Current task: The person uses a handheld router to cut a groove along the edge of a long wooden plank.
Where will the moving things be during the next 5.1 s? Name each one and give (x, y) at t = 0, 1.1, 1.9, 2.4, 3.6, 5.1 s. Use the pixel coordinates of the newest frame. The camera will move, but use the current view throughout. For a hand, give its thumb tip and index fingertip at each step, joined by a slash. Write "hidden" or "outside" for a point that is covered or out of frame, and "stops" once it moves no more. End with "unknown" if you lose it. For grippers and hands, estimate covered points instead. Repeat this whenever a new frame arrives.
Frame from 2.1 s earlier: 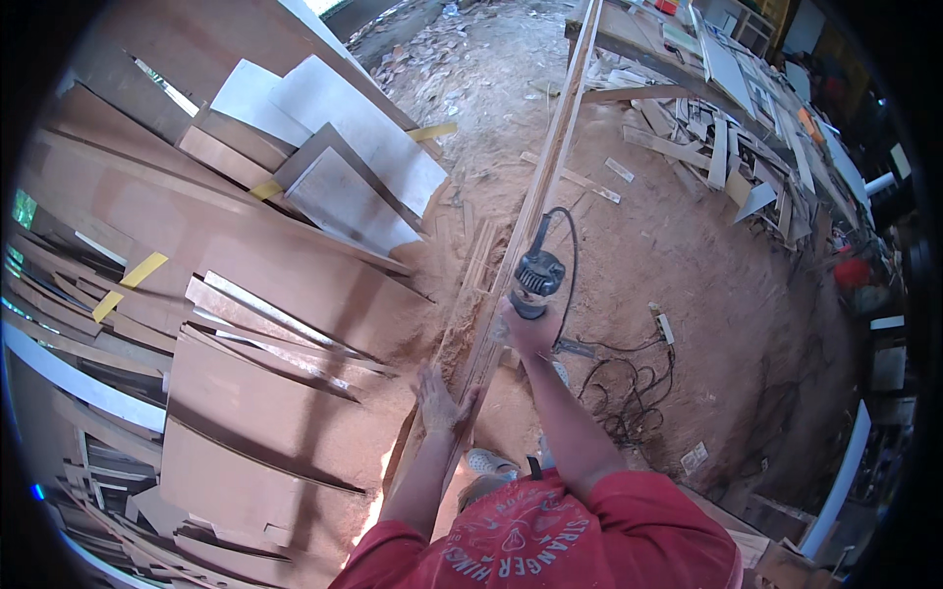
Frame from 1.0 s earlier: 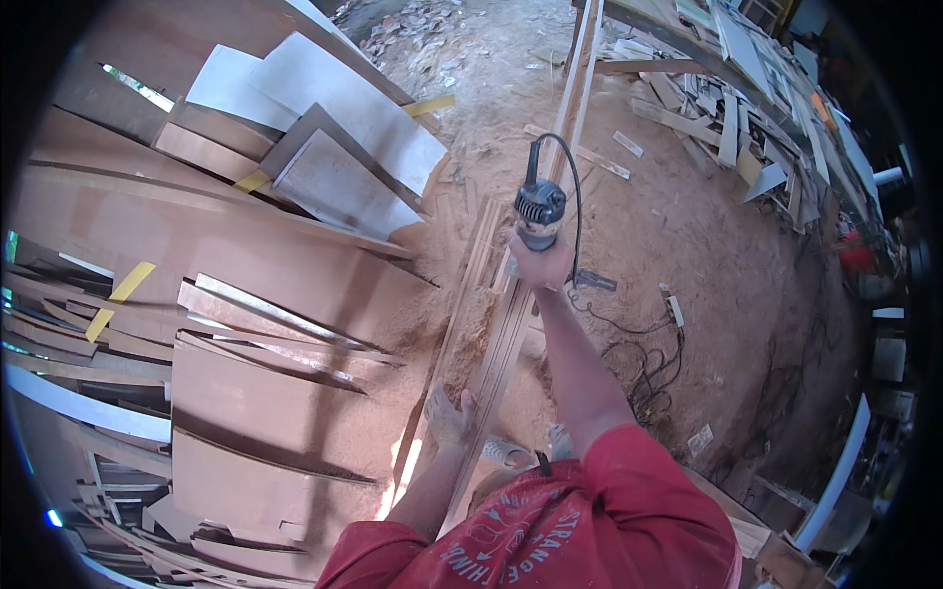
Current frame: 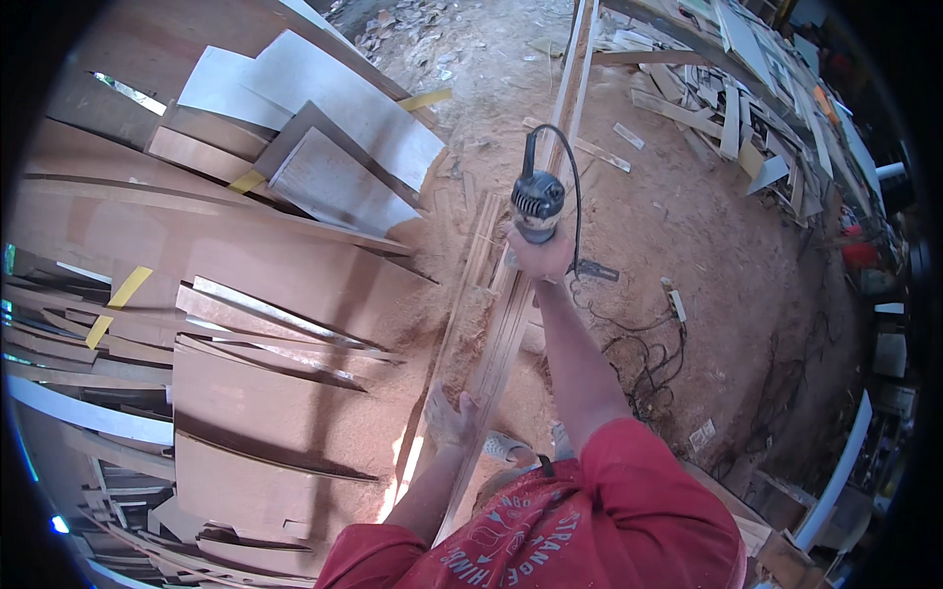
handheld corded router: (538, 203) (532, 209) (521, 257) (543, 169) (544, 165) (514, 274)
long grooved wooden plank: (517, 292) (511, 297) (500, 332) (515, 277) (516, 281) (494, 357)
right hand: (508, 227)/(532, 214) (506, 229)/(531, 217) (496, 273)/(520, 253) (514, 196)/(538, 181) (513, 196)/(539, 187) (485, 299)/(509, 282)

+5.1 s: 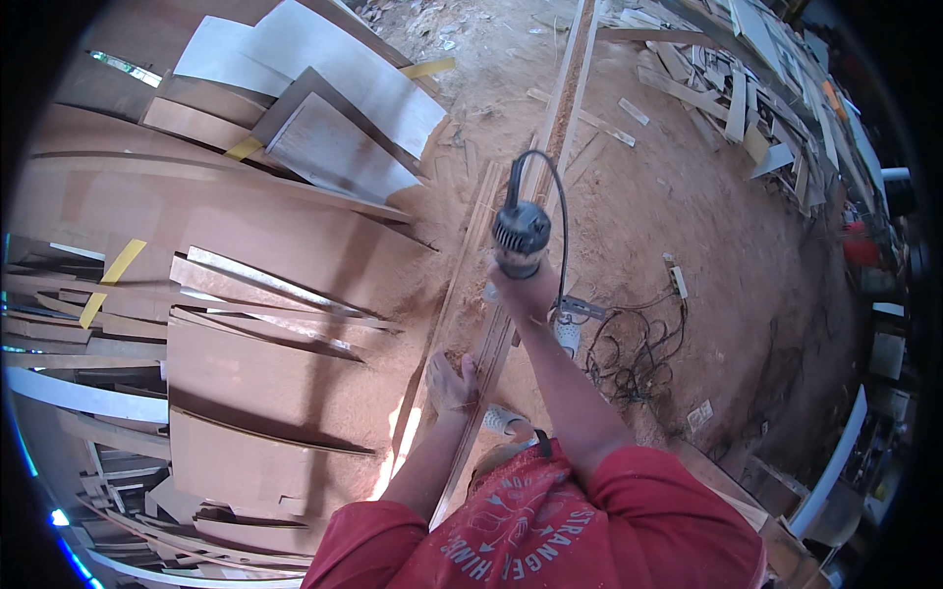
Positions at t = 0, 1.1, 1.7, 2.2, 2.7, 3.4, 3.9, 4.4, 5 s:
handheld corded router: (520, 236) (512, 246) (530, 202) (558, 109) (565, 100) (531, 210) (525, 214) (569, 87) (572, 70)
long grooved wooden plank: (497, 324) (493, 326) (510, 278) (527, 219) (532, 215) (510, 284) (505, 287) (534, 206) (538, 192)
right hand: (490, 260)/(515, 244) (485, 264)/(510, 245) (507, 216)/(530, 193) (531, 125)/(554, 112) (536, 117)/(559, 103) (503, 225)/(529, 205) (502, 225)/(526, 199) (539, 104)/(558, 93) (544, 86)/(564, 77)

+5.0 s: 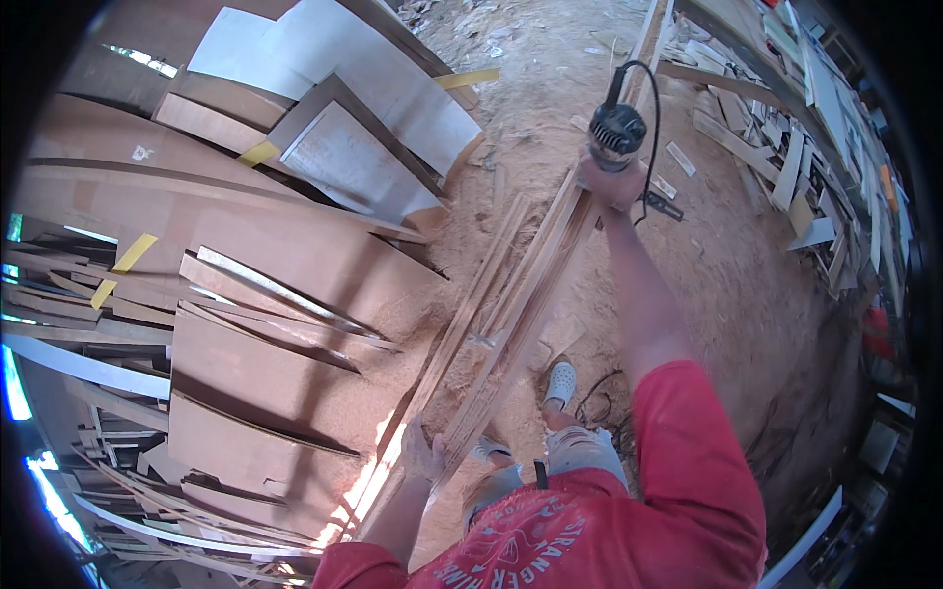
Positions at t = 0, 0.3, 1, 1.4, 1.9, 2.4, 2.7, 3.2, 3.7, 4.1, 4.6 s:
handheld corded router: (616, 135) (572, 211) (518, 320) (486, 366) (495, 365) (515, 339) (533, 297) (489, 372) (537, 289) (486, 370) (524, 297)
long grooved wooden plank: (553, 261) (533, 292) (486, 372) (525, 292) (524, 309) (482, 401) (493, 378) (469, 412) (497, 371) (469, 406) (490, 369)
left hand: (444, 437)/(418, 412) (442, 432)/(418, 408) (455, 413)/(432, 393) (454, 404)/(431, 383) (429, 447)/(409, 430) stops
right hand: (579, 151)/(605, 141) (542, 223)/(570, 205) (481, 349)/(512, 330) (457, 385)/(484, 372) (457, 386)/(488, 371) (473, 363)/(510, 347) (488, 326)/(528, 309) (457, 386)/(487, 373) (492, 319)/(522, 308) (458, 384)/(488, 367) (483, 328)/(519, 306)

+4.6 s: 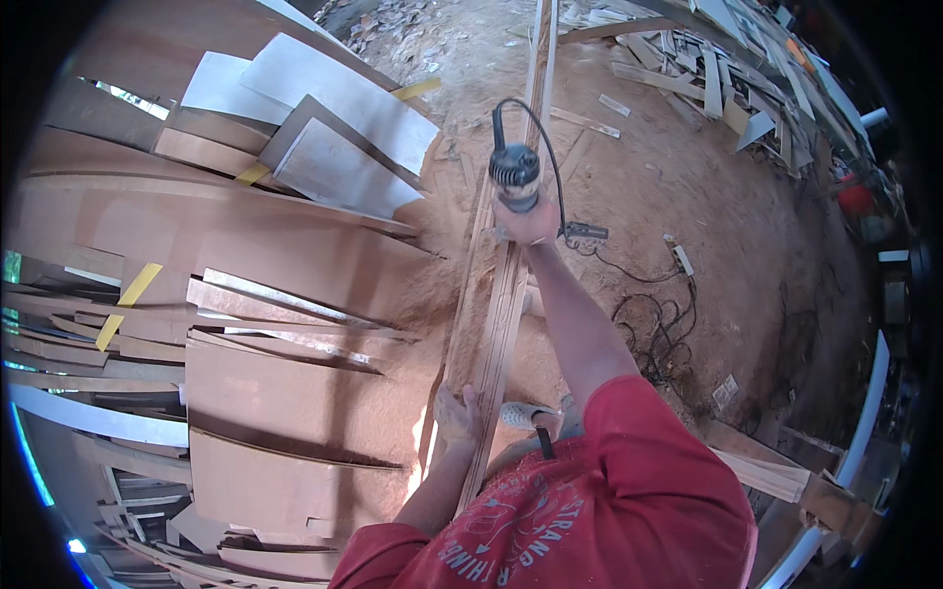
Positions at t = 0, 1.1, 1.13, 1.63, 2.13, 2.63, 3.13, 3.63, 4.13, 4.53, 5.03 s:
handheld corded router: (514, 174) (516, 178) (514, 182) (508, 240) (521, 164) (510, 255) (529, 176) (507, 269) (512, 233) (509, 268) (525, 163)
long grooved wooden plank: (508, 283) (512, 283) (511, 284) (504, 314) (512, 275) (504, 324) (520, 281) (499, 341) (505, 330) (503, 339) (517, 271)
right hand: (490, 207)/(513, 188) (492, 208)/(515, 194) (490, 214)/(514, 200) (490, 261)/(511, 228) (496, 191)/(517, 173) (492, 264)/(505, 241) (496, 205)/(516, 190) (482, 289)/(500, 268) (484, 264)/(504, 247) (486, 283)/(506, 259) (498, 182)/(518, 163)

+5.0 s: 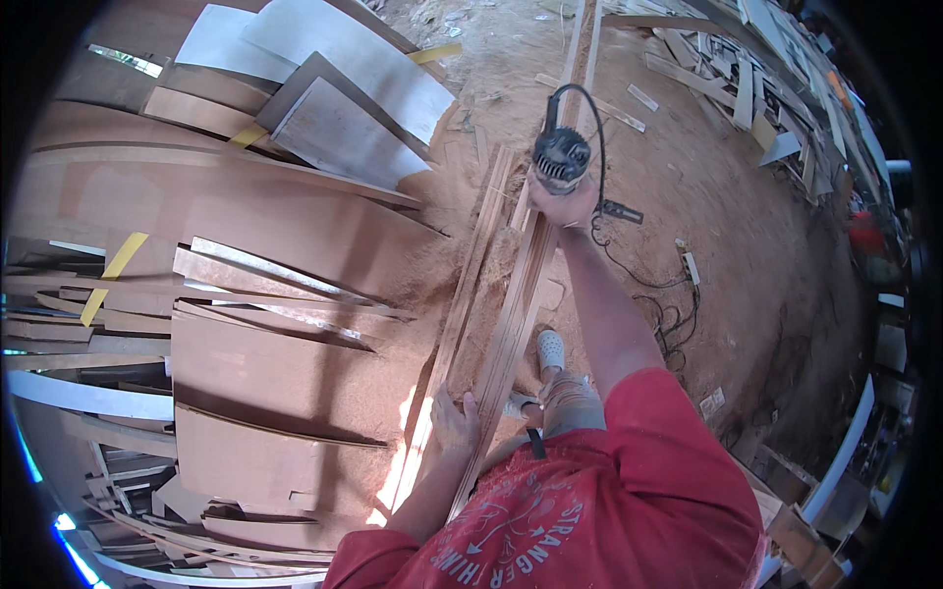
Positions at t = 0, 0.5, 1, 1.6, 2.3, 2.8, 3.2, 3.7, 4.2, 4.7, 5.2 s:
handheld corded router: (560, 159) (587, 65) (558, 175) (506, 319) (497, 316) (511, 301) (537, 372) (525, 371) (501, 376) (524, 303) (496, 354)
long grooved wooden plank: (530, 269) (546, 229) (527, 289) (488, 382) (483, 381) (491, 371) (510, 310) (522, 297) (523, 301) (499, 364) (481, 405)
left hand: (469, 395)/(442, 382) (469, 407)/(442, 391) (470, 394)/(444, 383) (465, 389)/(440, 375) (455, 421)/(428, 409) (483, 461)/(458, 426) (463, 490)/(442, 457) (474, 460)/(443, 431) (459, 453)/(430, 430) stops
right hand: (527, 177)/(551, 158) (553, 89)/(574, 81) (525, 199)/(544, 184) (475, 349)/(499, 333) (470, 345)/(498, 329) (480, 337)/(505, 319) (500, 400)/(514, 385) (485, 400)/(501, 385) (468, 394)/(490, 373) (489, 324)/(514, 302) (470, 376)/(496, 353)

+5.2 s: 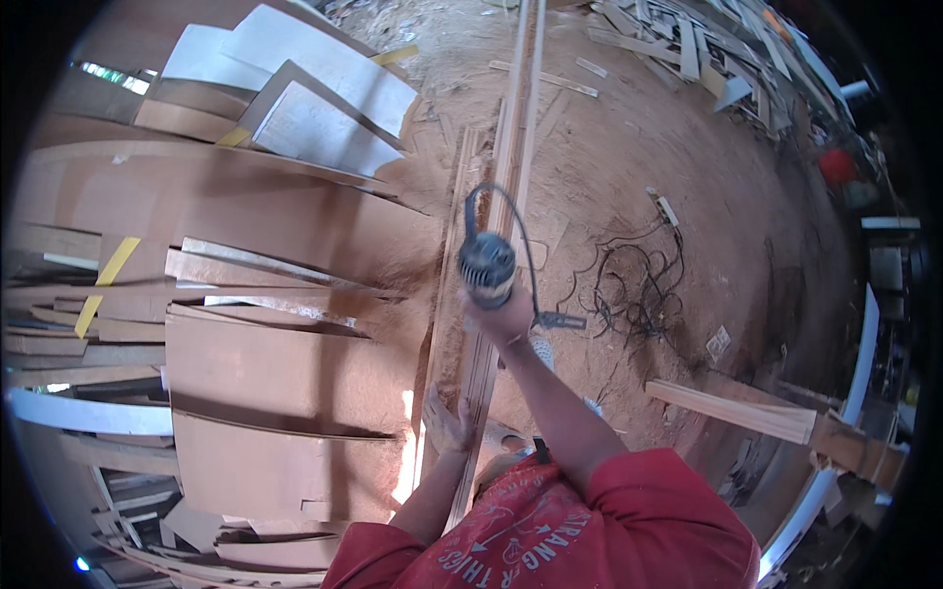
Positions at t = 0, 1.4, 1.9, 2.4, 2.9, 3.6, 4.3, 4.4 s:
handheld corded router: (486, 267) (476, 279) (494, 194) (481, 258) (497, 167) (507, 172) (479, 316) (480, 318)
long grooved wooden plank: (482, 346) (478, 342) (489, 300) (481, 326) (488, 289) (494, 294) (498, 268) (499, 271)
right hand: (463, 290)/(486, 268) (461, 292)/(487, 266) (472, 229)/(499, 212) (464, 277)/(491, 244) (474, 203)/(501, 184) (477, 194)/(501, 172) (456, 335)/(480, 308) (455, 341)/(478, 310)

